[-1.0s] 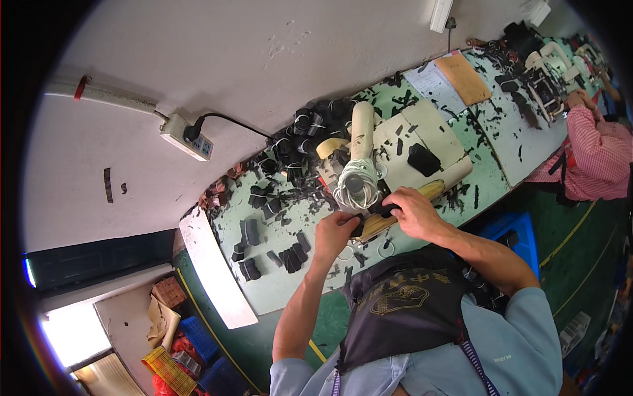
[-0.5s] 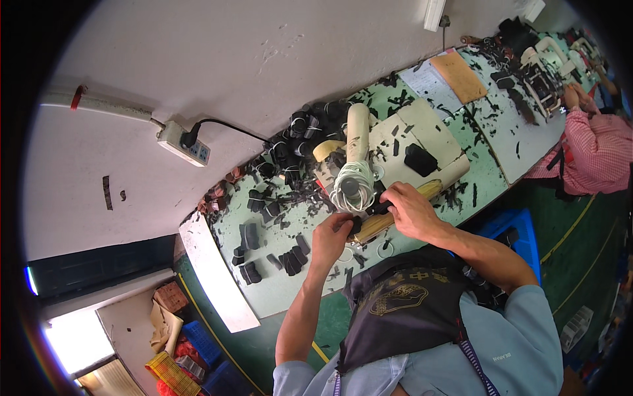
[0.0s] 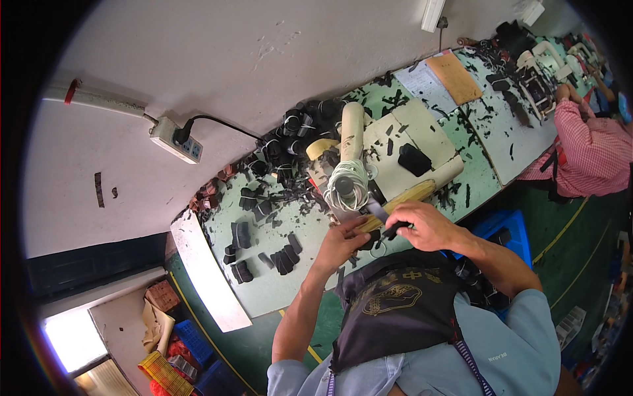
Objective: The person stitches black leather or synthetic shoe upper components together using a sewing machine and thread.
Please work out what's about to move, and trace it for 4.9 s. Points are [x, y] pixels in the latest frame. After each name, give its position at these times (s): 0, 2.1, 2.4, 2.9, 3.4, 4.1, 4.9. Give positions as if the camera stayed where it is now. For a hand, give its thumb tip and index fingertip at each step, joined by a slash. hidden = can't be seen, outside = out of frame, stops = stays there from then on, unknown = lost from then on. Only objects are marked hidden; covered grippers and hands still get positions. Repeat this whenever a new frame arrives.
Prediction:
stack of black leather pieces: [396, 229] [402, 164] [407, 166] stops
left hand: [364, 235]/[363, 221] [328, 253]/[324, 245] [288, 280]/[284, 278] [276, 256]/[267, 255] [286, 261]/[280, 258] [298, 262]/[290, 254] [301, 266]/[293, 257]
right hand: [401, 230]/[392, 224] [406, 178]/[404, 153] [369, 232]/[366, 224] [302, 242]/[298, 229] [301, 248]/[299, 239] [303, 257]/[301, 241] [295, 261]/[297, 248]

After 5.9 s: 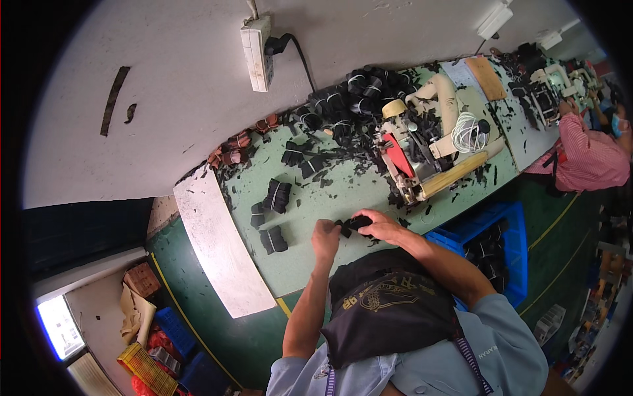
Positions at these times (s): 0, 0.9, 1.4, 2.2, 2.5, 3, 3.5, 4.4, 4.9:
stack of black leather pieces: [356, 224] [352, 221] [357, 222] [436, 188] [432, 179] [433, 178] stops
left hand: [339, 228]/[333, 221] [352, 229]/[347, 216] [352, 233]/[346, 217] [416, 192]/[411, 188] [411, 179]/[404, 181] stops
right hand: [359, 231]/[352, 218] [363, 225]/[350, 208] [362, 228]/[357, 212] [434, 190]/[432, 189] [446, 170]/[445, 161] stops

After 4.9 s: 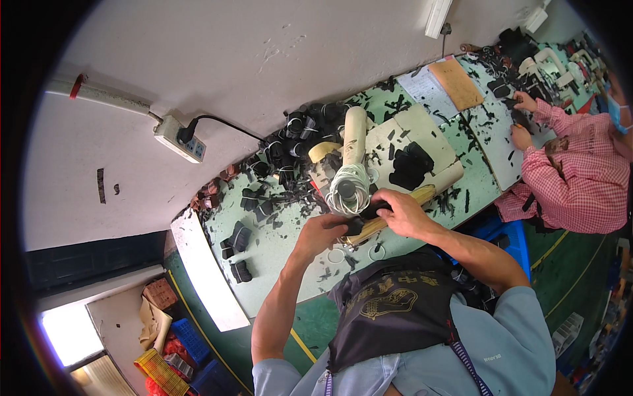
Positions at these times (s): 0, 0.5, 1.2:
stack of black leather pieces: [356, 225] [361, 221] [368, 215]

